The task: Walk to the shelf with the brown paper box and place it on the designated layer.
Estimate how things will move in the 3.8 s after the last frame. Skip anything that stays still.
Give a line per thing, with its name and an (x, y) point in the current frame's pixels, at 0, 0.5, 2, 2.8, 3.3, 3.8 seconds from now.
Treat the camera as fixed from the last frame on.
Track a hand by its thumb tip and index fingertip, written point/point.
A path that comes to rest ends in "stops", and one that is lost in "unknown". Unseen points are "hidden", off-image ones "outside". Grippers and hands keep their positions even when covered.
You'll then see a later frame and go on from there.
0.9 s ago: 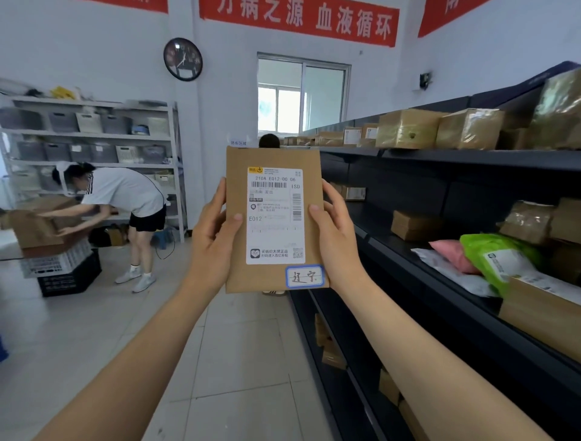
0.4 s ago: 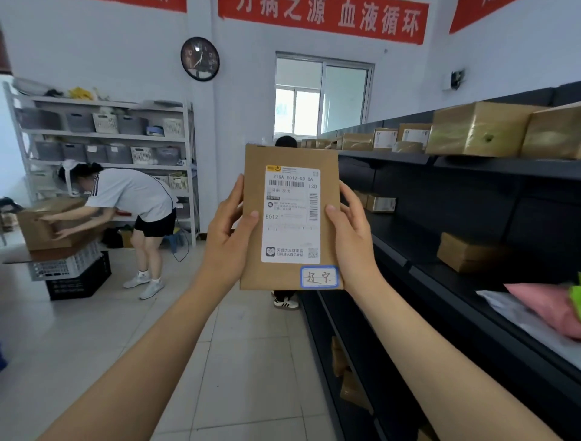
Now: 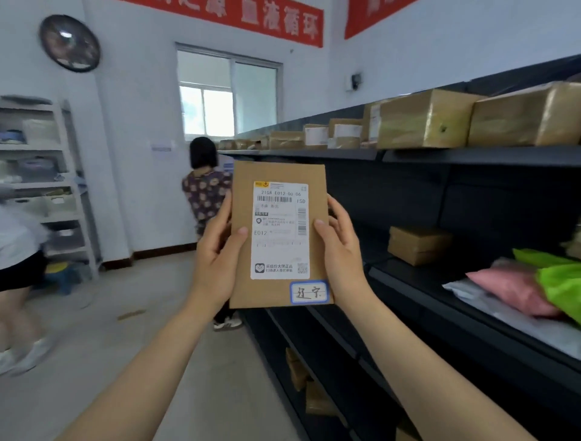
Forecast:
brown cardboard box with white shipping label and blue-edged sticker: (281, 235) (427, 282) outside outside outside outside
left hand: (243, 224)/(231, 188) (391, 262)/(388, 225) outside outside outside outside
right hand: (316, 217)/(322, 193) (478, 275)/(493, 249) outside outside outside outside

